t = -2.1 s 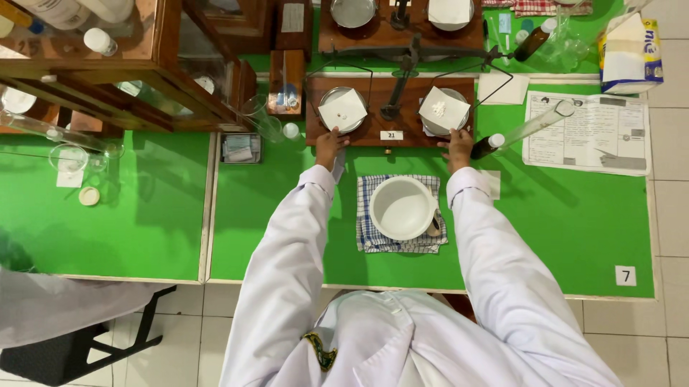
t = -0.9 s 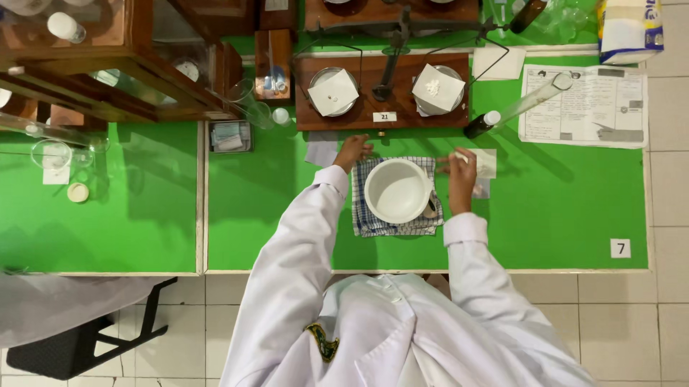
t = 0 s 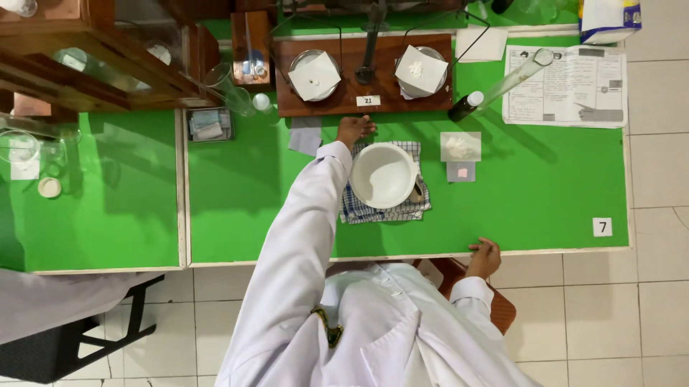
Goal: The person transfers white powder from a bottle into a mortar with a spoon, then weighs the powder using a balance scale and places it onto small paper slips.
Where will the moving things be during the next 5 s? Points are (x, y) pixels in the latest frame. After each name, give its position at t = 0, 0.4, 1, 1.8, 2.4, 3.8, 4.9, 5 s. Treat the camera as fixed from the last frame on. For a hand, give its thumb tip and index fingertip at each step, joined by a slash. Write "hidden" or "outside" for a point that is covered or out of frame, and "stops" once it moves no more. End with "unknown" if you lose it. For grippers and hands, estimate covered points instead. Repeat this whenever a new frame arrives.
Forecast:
left hand: (370, 115)/(371, 119) (372, 120)/(368, 123) (372, 119)/(367, 123) (373, 114)/(368, 119) (366, 111)/(369, 118) (404, 78)/(397, 85) (401, 84)/(396, 87) (401, 84)/(397, 85)
right hand: (486, 243)/(481, 238) (486, 244)/(481, 240) (487, 241)/(481, 237) (487, 236)/(481, 231) (457, 125)/(450, 126) (441, 82)/(445, 84) (434, 94)/(440, 95) (435, 93)/(439, 95)

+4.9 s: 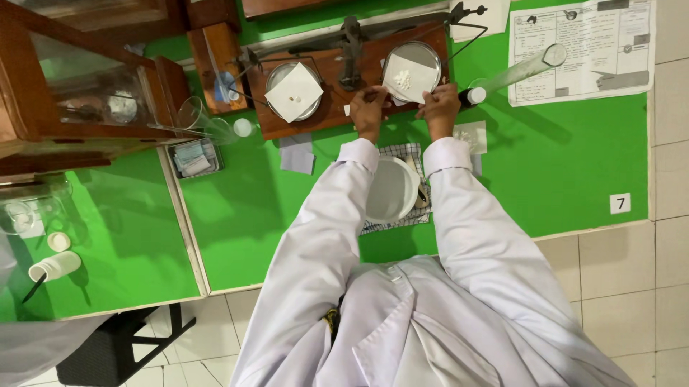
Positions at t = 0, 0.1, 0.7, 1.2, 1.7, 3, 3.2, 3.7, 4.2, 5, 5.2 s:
white paper slip with powder: (410, 78) (411, 79) (412, 79) (430, 127) (469, 187) (458, 198) stops
grey paper slip: hidden hidden hidden hidden hidden hidden hidden hidden (269, 159) (248, 208) (287, 201)
left hand: (387, 86)/(382, 89) (387, 86)/(383, 87) (387, 90)/(383, 89) (401, 135)/(397, 133) (446, 200)/(442, 198) (356, 222)/(360, 219) (293, 196)/(294, 193) (288, 165)/(272, 162) (270, 164)/(267, 160) (70, 154)/(21, 168) (55, 153)/(5, 170)
right hand: (426, 90)/(433, 89) (427, 90)/(432, 92) (430, 93)/(433, 91) (446, 134)/(447, 133) (487, 191)/(488, 187) (471, 154)/(470, 154) (372, 139)/(372, 144) (283, 98)/(276, 93) (264, 154)/(265, 143) (255, 211)/(252, 207) (293, 203)/(293, 204)

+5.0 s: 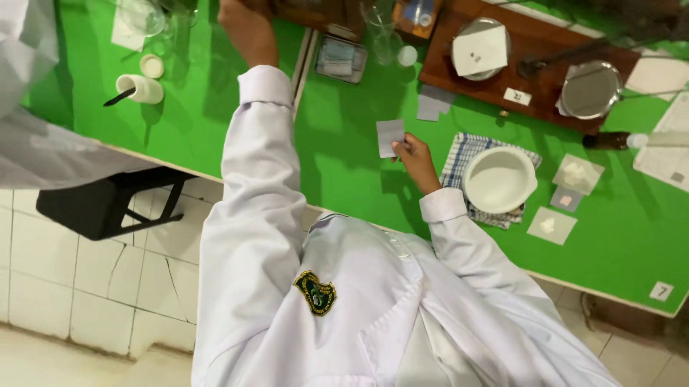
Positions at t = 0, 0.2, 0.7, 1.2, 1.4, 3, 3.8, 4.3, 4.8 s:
grey paper slip: (391, 138) (414, 151) (416, 151) (429, 150) stops
left hand: outside outside (284, 8)/(238, 2) (474, 65)/(481, 57) (492, 56)/(496, 51) unknown
right hand: (393, 144)/(390, 139) (416, 156)/(413, 157) (421, 155)/(421, 154) (446, 168)/(444, 160) (479, 192)/(473, 187) (512, 218)/(507, 209) (509, 209)/(504, 201) (492, 96)/(490, 95) (479, 61)/(484, 70)

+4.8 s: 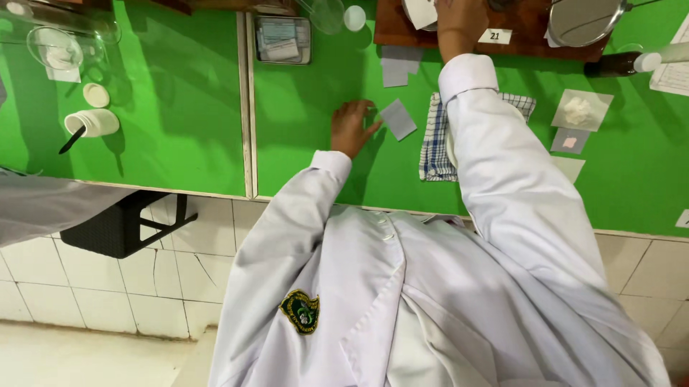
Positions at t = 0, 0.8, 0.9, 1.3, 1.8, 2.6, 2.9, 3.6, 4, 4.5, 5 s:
grey paper slip: (398, 119) (383, 88) (362, 98) (345, 143) (388, 182) (293, 205) (243, 190) (167, 156) (91, 31) (67, 14) (75, 18)
grey paper slip: (395, 72) (395, 72) (400, 77) (400, 86) (393, 183) (308, 199) (263, 188) (197, 154) (137, 34) (121, 18) (124, 24)
dark spoon: hidden hidden hidden hidden (508, 169) (525, 157) (445, 137) (195, 76) (172, 54) (166, 75) (211, 122)
wood-framed glass cabinet door: outside outside outside outside outside outside outside outside outside outside (164, 3)
left hand: (380, 122)/(371, 106) (382, 96)/(374, 90) (364, 102)/(356, 97) (342, 132)/(337, 130) (403, 177)/(397, 167) (311, 201)/(300, 188) (264, 192)/(265, 179) (183, 151)/(194, 140) (108, 25)/(119, 16) outside/(104, 5) outside/(110, 10)
right hand: outside/(449, 5) (420, 77)/(425, 77) (404, 83)/(422, 77) (402, 101)/(405, 100) (406, 187)/(410, 183) (544, 157)/(548, 154) unknown

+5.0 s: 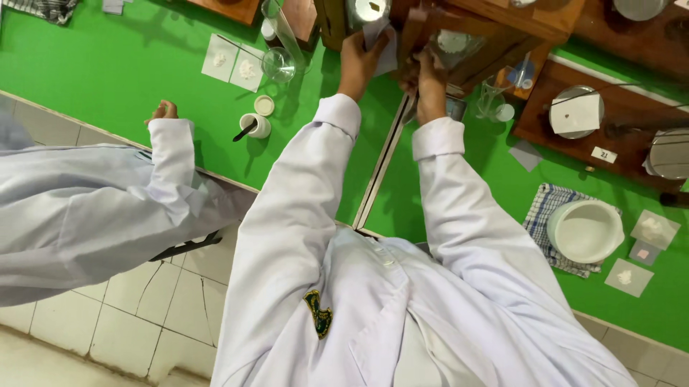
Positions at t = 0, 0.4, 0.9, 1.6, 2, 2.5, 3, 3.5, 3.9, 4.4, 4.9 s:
grey paper slip: (379, 41) (374, 54) (302, 95) (355, 140) (355, 122) (370, 76) (370, 17) (362, 20) outside stops
grey paper slip: (385, 56) (379, 67) (307, 106) (372, 131) (428, 66) (447, 45) (441, 48) (445, 51) (446, 30) stops
dark spoon: (434, 142) (447, 176) (489, 200) (385, 178) (418, 126) hidden hidden hidden hidden (332, 160) (274, 175)
wood-framed glass cabinet door: (458, 52) (470, 86) (492, 109) stops
wood-framed glass cabinet door: (355, 19) (349, 24) (324, 60) (307, 35) stops
left hand: (389, 33)/(382, 44) (385, 48)/(381, 50) (309, 88)/(308, 84) (369, 137)/(361, 131) (349, 117)/(351, 111) (373, 76)/(366, 69) (368, 6)/(358, 3) (372, 16)/(349, 11) (390, 67)/(379, 59) (348, 128)/(361, 142) (276, 162)/(298, 158)
right hand: (417, 55)/(413, 59) (447, 125)/(442, 133) (509, 150)/(507, 149) (367, 152)/(370, 146) (425, 83)/(426, 88) (453, 43)/(453, 48) (456, 48)/(453, 56) (444, 58)/(460, 65) (431, 70)/(423, 68) (330, 149)/(338, 143) (379, 89)/(374, 79)

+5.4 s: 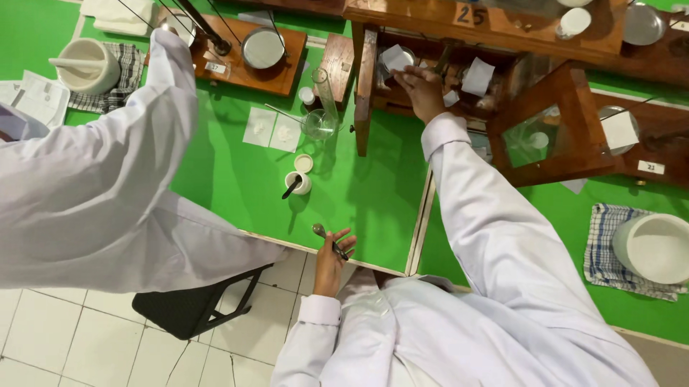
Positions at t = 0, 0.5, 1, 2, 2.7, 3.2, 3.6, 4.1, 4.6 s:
dark spoon: (331, 242) (330, 240) (328, 230) (386, 198) hidden hidden (480, 251) (453, 325) (494, 383)
white plastic bottle: outside outside outside outside hidden hidden (459, 230) (429, 290) (436, 322)
white bottle lid: hidden hidden hidden hidden hidden hidden (479, 232) (446, 303) (479, 361)
left hand: (329, 233)/(347, 230) (329, 233)/(347, 232) (326, 222)/(344, 221) (397, 211)/(393, 217) (426, 213)/(432, 215) (448, 204)/(452, 186) (490, 255)/(465, 216) (457, 326)/(450, 294) (451, 375)/(465, 339)
right hand: (403, 74)/(405, 69) (411, 73)/(409, 75) (406, 61)/(398, 61) (397, 195)/(388, 205) unknown

